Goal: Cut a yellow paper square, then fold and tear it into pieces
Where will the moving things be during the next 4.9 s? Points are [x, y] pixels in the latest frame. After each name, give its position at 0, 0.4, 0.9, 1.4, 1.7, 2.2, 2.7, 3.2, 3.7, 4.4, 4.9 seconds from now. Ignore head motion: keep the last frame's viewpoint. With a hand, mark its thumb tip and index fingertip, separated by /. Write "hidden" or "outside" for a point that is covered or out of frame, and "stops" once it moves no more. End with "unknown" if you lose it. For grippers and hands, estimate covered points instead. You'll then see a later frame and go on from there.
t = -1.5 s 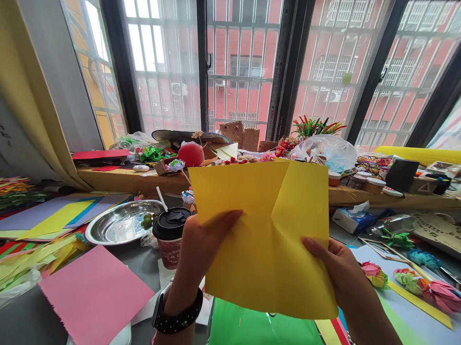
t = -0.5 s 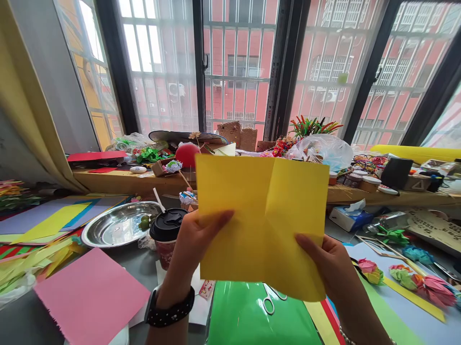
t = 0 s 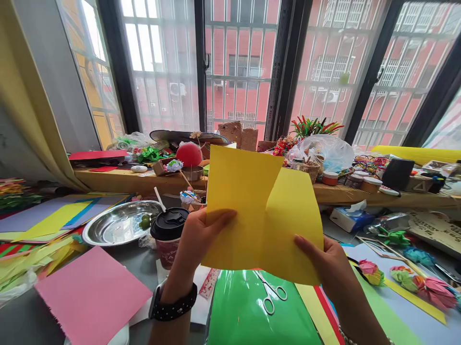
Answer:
yellow paper sheet: [262, 215] [270, 215] [268, 224] [269, 222] [266, 219] [273, 216] [240, 217] [294, 252] [282, 252] [294, 276] [303, 287]
left hand: [235, 214]/[232, 217] [237, 213]/[234, 217] [239, 217]/[237, 220] [240, 216]/[241, 219] [239, 214]/[238, 217] [237, 213]/[235, 211] [285, 250]/[295, 238] [257, 231]/[263, 234] [260, 227]/[272, 199] [277, 244]/[287, 247] [293, 253]/[299, 257]
right hand: [293, 235]/[293, 237] [295, 232]/[293, 235] [297, 235]/[292, 235] [295, 235]/[292, 235] [297, 234]/[295, 237] [298, 234]/[301, 239] [294, 249]/[287, 253] [312, 234]/[319, 226] [308, 245]/[303, 240] [303, 263]/[295, 254] [313, 266]/[302, 258]

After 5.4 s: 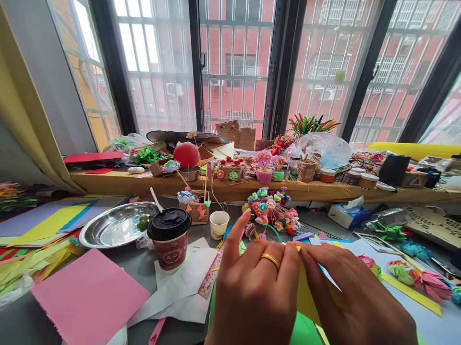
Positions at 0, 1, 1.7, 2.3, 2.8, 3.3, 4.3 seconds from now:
yellow paper sheet: [304, 292] [309, 296] [314, 302] [314, 298] [319, 306] [308, 319] outside
left hand: [288, 253]/[297, 255] [291, 255]/[299, 256] [296, 261]/[305, 256] [296, 260]/[306, 259] [299, 261]/[310, 261] [287, 276]/[295, 294] [266, 300]/[262, 306]
right hand: [306, 267]/[299, 256] [310, 272]/[301, 254] [310, 281]/[299, 256] [312, 277]/[303, 256] unknown

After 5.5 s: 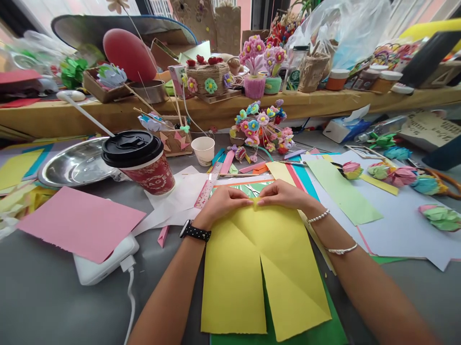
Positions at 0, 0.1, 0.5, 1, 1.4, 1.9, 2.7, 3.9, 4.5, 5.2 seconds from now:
left hand: [252, 201]/[250, 207] [253, 201]/[250, 206] [253, 203]/[250, 207] [253, 216]/[242, 215] [253, 214]/[242, 215] [252, 211]/[246, 207] [255, 232]/[250, 208] [253, 233]/[252, 211] [252, 238]/[251, 215] [250, 240]/[252, 216]
right hand: [258, 204]/[261, 209] [258, 204]/[260, 208] [258, 204]/[260, 209] [264, 215]/[267, 213] [264, 215]/[272, 213] [265, 213]/[271, 211] [290, 214]/[293, 226] [288, 222]/[301, 233] [284, 212]/[282, 214] [280, 212]/[281, 218]

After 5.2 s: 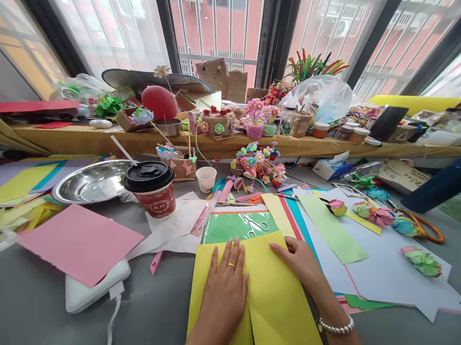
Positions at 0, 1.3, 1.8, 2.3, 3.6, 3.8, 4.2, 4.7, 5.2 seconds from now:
yellow paper sheet: [251, 295] [252, 307] [251, 307] [251, 301] [252, 306] [253, 307] [250, 303] stops
right hand: [273, 244]/[275, 251] [274, 245]/[282, 260] [274, 246]/[279, 258] [272, 246]/[275, 255] [271, 244]/[273, 253] [271, 244]/[271, 252] [275, 252]/[273, 259] [276, 256]/[279, 265] [279, 268]/[280, 279]

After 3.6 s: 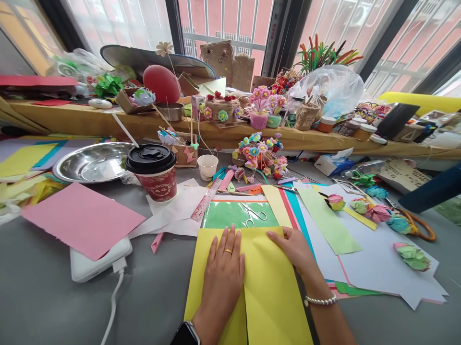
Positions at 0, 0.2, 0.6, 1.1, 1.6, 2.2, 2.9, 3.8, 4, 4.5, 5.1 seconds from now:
yellow paper sheet: [247, 287] [247, 287] [245, 284] [245, 280] [244, 282] [243, 276] [241, 279] [243, 283] [243, 282] [243, 279] [243, 286]
right hand: [268, 232]/[269, 240] [268, 232]/[268, 239] [271, 239]/[269, 246] [272, 243]/[275, 251] [275, 254]/[275, 264] [272, 245]/[270, 248] [270, 245]/[269, 249] [269, 247]/[268, 253] [269, 245]/[268, 253] [268, 246]/[266, 255] [273, 261]/[274, 268]

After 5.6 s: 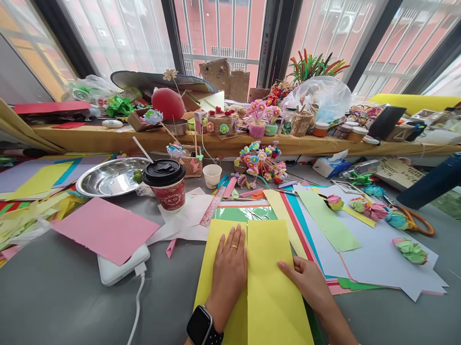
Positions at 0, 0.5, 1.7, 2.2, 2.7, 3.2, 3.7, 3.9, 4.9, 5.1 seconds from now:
yellow paper sheet: [252, 281] [252, 282] [307, 279] [297, 277] [280, 230] [258, 199] [241, 191] [241, 198] [253, 208] [253, 208]
yellow paper half sheet: hidden hidden [226, 276] [228, 246] [225, 244] stops
left hand: [243, 249]/[246, 231] [244, 249]/[246, 231] [249, 263]/[241, 237] [248, 233]/[246, 221] [235, 229]/[251, 226] [240, 205]/[241, 205] unknown
right hand: [279, 260]/[278, 270] [278, 266]/[279, 274] [317, 275]/[312, 271] [311, 269]/[305, 264] [286, 230]/[286, 223] [271, 204]/[271, 189] [258, 205]/[245, 187] [253, 208]/[255, 183] [260, 199]/[258, 193] [260, 199]/[259, 194]

